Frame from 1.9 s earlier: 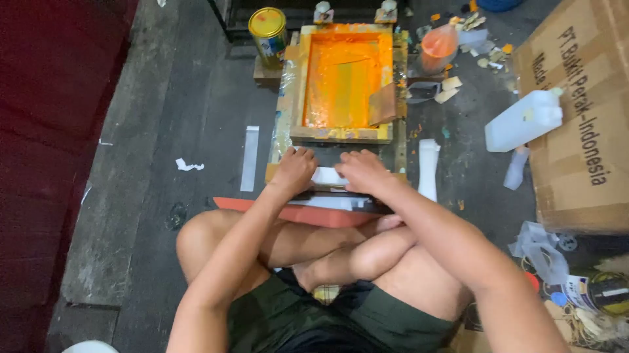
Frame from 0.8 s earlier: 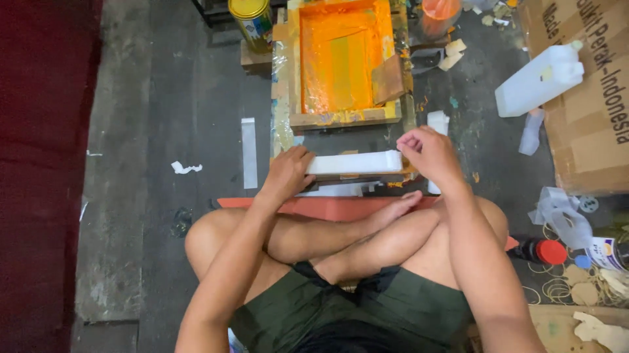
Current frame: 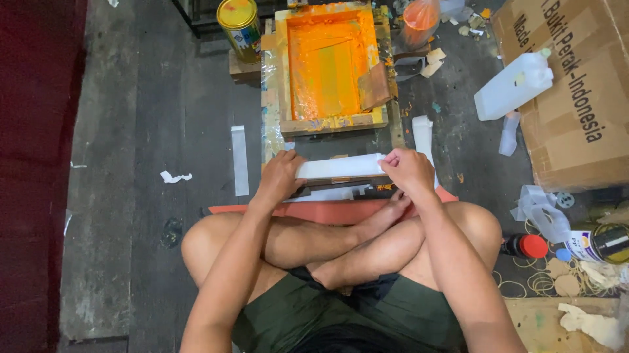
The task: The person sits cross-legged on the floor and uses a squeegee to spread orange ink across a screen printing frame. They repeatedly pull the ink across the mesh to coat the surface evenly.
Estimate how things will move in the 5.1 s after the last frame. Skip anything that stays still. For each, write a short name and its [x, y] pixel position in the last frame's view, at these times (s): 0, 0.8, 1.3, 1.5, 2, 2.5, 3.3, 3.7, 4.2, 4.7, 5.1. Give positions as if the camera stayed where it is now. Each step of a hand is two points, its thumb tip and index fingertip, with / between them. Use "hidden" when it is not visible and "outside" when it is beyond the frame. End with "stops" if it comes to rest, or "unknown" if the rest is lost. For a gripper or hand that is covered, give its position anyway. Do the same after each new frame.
single translucent white strip: hidden hidden hidden hidden hidden [323, 164] [335, 155] [343, 164] [350, 154] [342, 155] [337, 152]
stack of white strips: [340, 168] [332, 169] [332, 169] [333, 169] [332, 169] [326, 171] [332, 163] stops
left hand: [304, 183]/[302, 164] [291, 184]/[287, 160] [292, 183]/[289, 165] [292, 182]/[289, 163] [296, 182]/[292, 161] [297, 166]/[297, 161] [283, 140]/[284, 137] [304, 155]/[303, 137] [313, 182]/[310, 160] [314, 179]/[311, 162] [316, 178]/[312, 160]
right hand: [381, 165]/[385, 167] [359, 178]/[357, 152] [360, 177]/[358, 158] [359, 177]/[358, 159] [358, 177]/[357, 160] [339, 169]/[337, 151] [387, 168]/[385, 151] [387, 171]/[382, 162] [385, 164]/[381, 164] [372, 175]/[369, 174] [366, 172]/[361, 173]

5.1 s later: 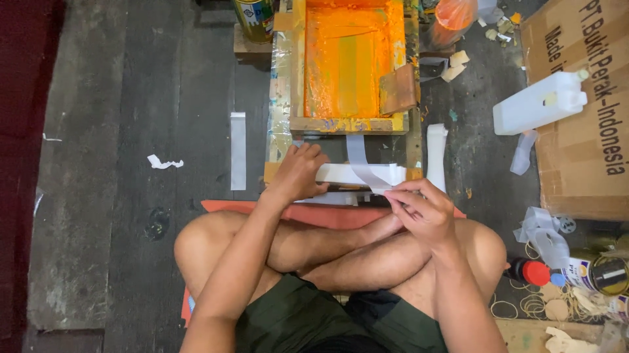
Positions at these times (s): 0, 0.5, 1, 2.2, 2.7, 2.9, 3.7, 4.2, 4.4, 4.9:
wooden squeegee: [398, 90] [398, 90] [398, 90] [398, 90] [398, 90] [398, 90] [365, 83] [353, 50] [353, 48] [349, 80]
single translucent white strip: [361, 168] [355, 167] [349, 142] stops
left hand: [326, 185]/[323, 165] [325, 135]/[328, 120] [329, 127]/[329, 110] [325, 134]/[330, 119] [329, 138]/[325, 101] [326, 132]/[324, 99] [341, 101]/[347, 66] [340, 49]/[343, 46] [340, 45]/[345, 41] [336, 79]/[340, 79]
right hand: [390, 193]/[386, 195] [383, 198]/[378, 201] [353, 150]/[357, 158] [356, 134]/[356, 138] [374, 129]/[377, 127] [400, 109]/[412, 88] [372, 95]/[371, 78] [362, 49]/[353, 42] [362, 43]/[353, 35] [362, 80]/[349, 76]

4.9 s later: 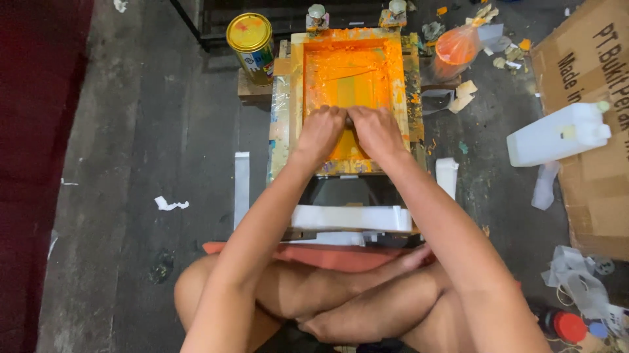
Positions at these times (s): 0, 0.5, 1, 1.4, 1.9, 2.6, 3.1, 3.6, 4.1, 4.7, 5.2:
wooden squeegee: [349, 120] [356, 163] [353, 166] [352, 167] [350, 165] [354, 122] [348, 88] [348, 124] [354, 163] [355, 173] [352, 171]
left hand: [336, 119]/[340, 119] [337, 160]/[340, 164] [342, 168]/[345, 164] [341, 170]/[347, 163] [341, 169]/[348, 158] [344, 129]/[350, 122] [336, 92]/[343, 77] [336, 125]/[343, 122] [338, 162]/[345, 160] [343, 169]/[345, 171] [343, 169]/[344, 169]
right hand: [362, 120]/[348, 116] [375, 174]/[359, 155] [366, 171]/[359, 162] [367, 169]/[357, 162] [365, 165]/[356, 161] [369, 126]/[356, 118] [353, 89]/[348, 78] [364, 124]/[355, 129] [375, 170]/[359, 160] [366, 170]/[353, 161] [364, 168]/[351, 158]

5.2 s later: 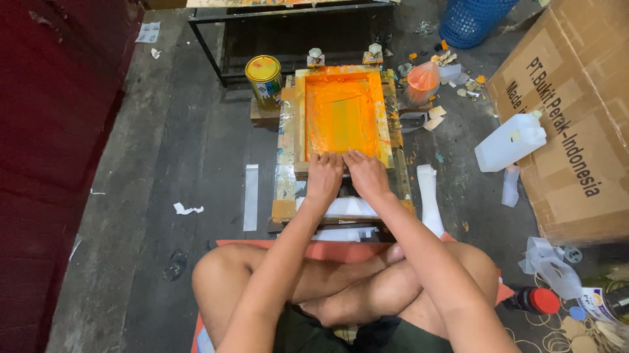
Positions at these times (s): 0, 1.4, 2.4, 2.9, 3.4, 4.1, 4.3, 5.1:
wooden squeegee: [344, 162] [340, 103] [343, 155] [343, 161] [343, 162] [341, 161] [341, 161] [340, 111]
left hand: [337, 161]/[338, 162] [329, 97]/[334, 96] [332, 153]/[335, 158] [334, 160]/[337, 163] [335, 163]/[338, 165] [335, 163]/[339, 159] [335, 163]/[338, 157] [332, 109]/[336, 104]
right hand: [354, 165]/[343, 157] [345, 103]/[339, 96] [360, 158]/[346, 154] [353, 169]/[345, 158] [350, 178]/[344, 160] [349, 176]/[342, 159] [349, 176]/[343, 158] [348, 113]/[341, 107]

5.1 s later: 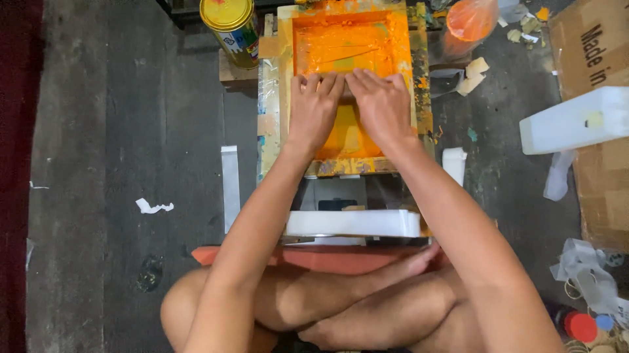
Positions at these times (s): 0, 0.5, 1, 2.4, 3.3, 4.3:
wooden squeegee: [347, 88] [347, 81] [349, 140] [349, 172] [346, 162] [345, 87]
left hand: [335, 86]/[342, 78] [328, 81]/[336, 77] [333, 142]/[340, 145] [342, 180]/[344, 173] [335, 168]/[344, 158] [328, 88]/[337, 80]
right hand: [359, 90]/[349, 79] [353, 80]/[347, 74] [370, 145]/[359, 149] [362, 181]/[351, 169] [360, 165]/[351, 153] [355, 82]/[351, 88]

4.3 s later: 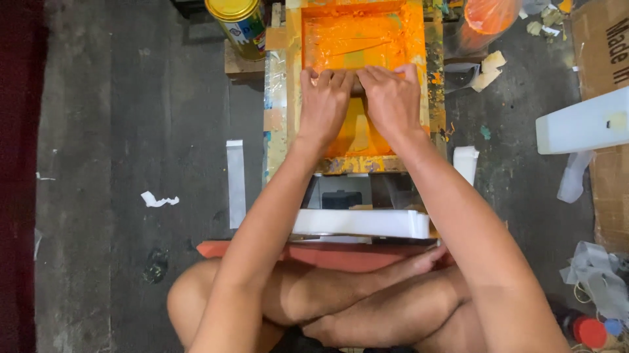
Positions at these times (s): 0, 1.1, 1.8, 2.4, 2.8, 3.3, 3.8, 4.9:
wooden squeegee: [358, 83] [357, 167] [356, 171] [356, 170] [359, 156] [360, 74] [359, 90] [360, 169]
left hand: [340, 84]/[350, 75] [342, 173]/[349, 174] [350, 180]/[353, 162] [347, 180]/[353, 165] [348, 161]/[350, 153] [345, 77]/[353, 60] [345, 89]/[351, 87] [351, 174]/[355, 168]
right hand: [368, 78]/[364, 84] [375, 172]/[367, 170] [367, 184]/[360, 170] [368, 177]/[361, 160] [374, 158]/[367, 156] [367, 72]/[362, 62] [372, 84]/[367, 94] [374, 177]/[369, 175]

